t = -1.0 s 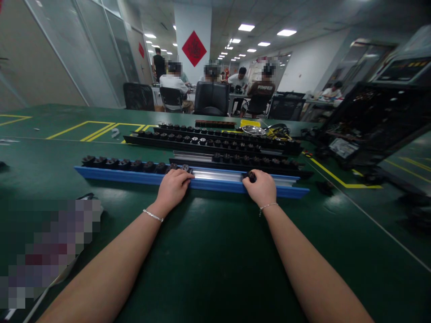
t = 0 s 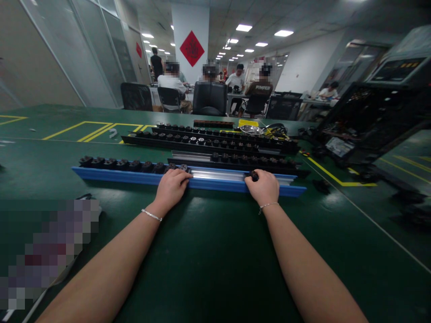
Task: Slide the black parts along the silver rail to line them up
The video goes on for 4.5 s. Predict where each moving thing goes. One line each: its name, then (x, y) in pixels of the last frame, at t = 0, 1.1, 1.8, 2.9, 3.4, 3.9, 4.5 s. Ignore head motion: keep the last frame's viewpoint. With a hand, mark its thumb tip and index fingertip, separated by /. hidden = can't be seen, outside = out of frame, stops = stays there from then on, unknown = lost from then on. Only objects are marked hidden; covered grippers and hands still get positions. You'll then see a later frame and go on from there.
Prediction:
black plastic slider part: (255, 176) (258, 176) (262, 176) (266, 177) (268, 177) (273, 178) (277, 178)
right hand: (251, 178)/(251, 177) (254, 178)/(254, 178) (259, 178)/(259, 176) (263, 179)/(262, 178) (264, 179)/(264, 177) (269, 180)/(268, 178) (273, 180)/(274, 177)

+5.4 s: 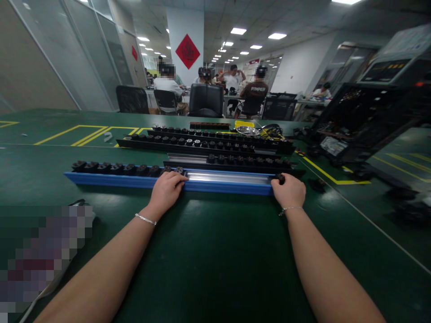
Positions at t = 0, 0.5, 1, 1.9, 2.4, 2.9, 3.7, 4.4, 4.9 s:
black plastic slider part: (281, 179) (283, 179) (288, 179) (296, 180) (302, 180) (331, 189) (323, 182) (318, 181) (318, 181)
left hand: (183, 182)/(188, 180) (183, 182)/(188, 180) (183, 182)/(187, 180) (182, 182)/(187, 180) (182, 182)/(188, 180) (183, 182)/(187, 180) (176, 181)/(182, 178) (179, 177)/(179, 171) (184, 179)/(181, 170)
right hand: (277, 180)/(278, 178) (276, 180)/(279, 176) (280, 180)/(282, 178) (288, 181)/(291, 178) (292, 181)/(296, 179) (321, 188)/(323, 187) (316, 182)/(320, 180) (259, 179)/(255, 173) (258, 179)/(255, 173)

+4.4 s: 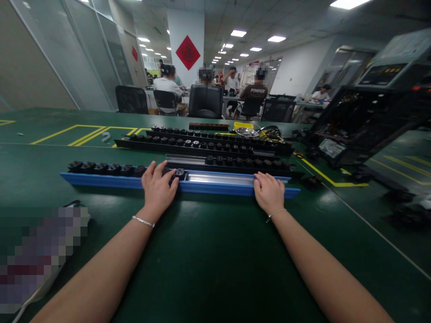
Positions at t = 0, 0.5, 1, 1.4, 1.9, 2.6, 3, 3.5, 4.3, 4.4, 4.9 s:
black plastic slider part: (181, 173) (183, 174) (189, 175) (194, 175) (198, 176) (200, 176) (202, 176) (208, 176) (212, 176) (213, 177) (217, 177)
left hand: (177, 179)/(177, 172) (182, 181)/(179, 171) (185, 186)/(185, 179) (187, 191)/(188, 179) (187, 192)/(191, 178) (186, 190)/(189, 180) stops
right hand: (257, 181)/(253, 175) (257, 181)/(254, 175) (257, 181)/(253, 176) (256, 181)/(253, 176) (221, 190)/(215, 180) (209, 189)/(202, 181) (214, 189)/(206, 181) (220, 190)/(211, 181) (226, 188)/(215, 181) (226, 188)/(216, 181) (230, 189)/(219, 182)

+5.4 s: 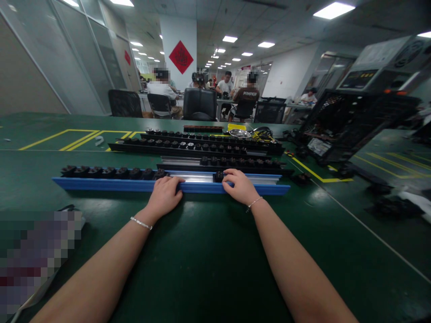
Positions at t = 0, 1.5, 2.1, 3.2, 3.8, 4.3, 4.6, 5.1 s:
black plastic slider part: (219, 176) (228, 176) (233, 176) (243, 176) (245, 176) (248, 177) (249, 177) (253, 177)
right hand: (224, 183)/(222, 184) (224, 178)/(225, 174) (231, 179)/(230, 174) (240, 179)/(240, 175) (242, 179)/(242, 173) (245, 180)/(245, 175) (245, 179)/(245, 174) (249, 180)/(248, 174)

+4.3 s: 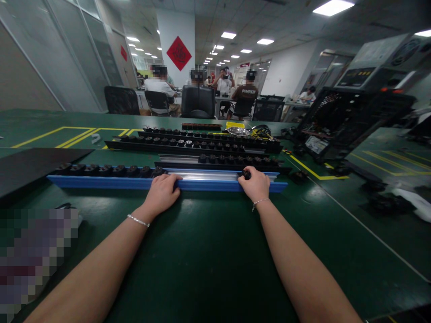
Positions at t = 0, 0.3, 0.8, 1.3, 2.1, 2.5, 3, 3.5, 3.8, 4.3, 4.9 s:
black plastic slider part: (246, 174) (247, 174) (251, 174) (255, 175) (259, 175) (261, 175) (264, 175) (267, 175) (267, 175) (271, 175) (276, 176)
right hand: (243, 177)/(243, 173) (243, 177)/(244, 171) (247, 177)/(246, 172) (250, 177)/(250, 171) (254, 177)/(254, 173) (256, 178)/(257, 172) (258, 178)/(259, 172) (261, 178)/(262, 172) (262, 177)/(262, 172) (265, 178)/(266, 172) (271, 178)/(271, 171)

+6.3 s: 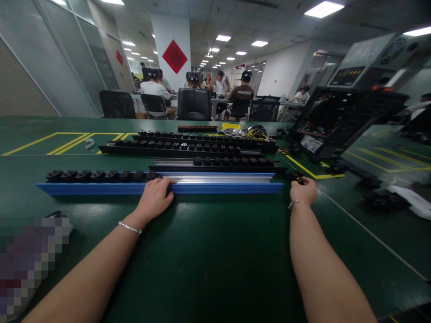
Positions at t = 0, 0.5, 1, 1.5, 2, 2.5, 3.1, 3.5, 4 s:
black plastic slider part: (300, 181) (290, 175) (290, 174) (294, 177) stops
black plastic slider part: (152, 177) (152, 177) (152, 177) (154, 175) (159, 176) (161, 176) (165, 177) (172, 177) (174, 177)
left hand: (172, 192)/(175, 183) (172, 192)/(174, 183) (170, 187)/(172, 179) (162, 181)/(156, 170) (163, 181)/(158, 168) (165, 182)/(156, 173) (164, 182)/(160, 177) (169, 184)/(165, 177) (170, 185)/(166, 176)
right hand: (294, 183)/(300, 178) (287, 178)/(289, 173) (287, 177)/(291, 173) (276, 174)/(272, 170) (248, 180)/(244, 180) (248, 180)/(244, 180) (248, 181)/(243, 184) stops

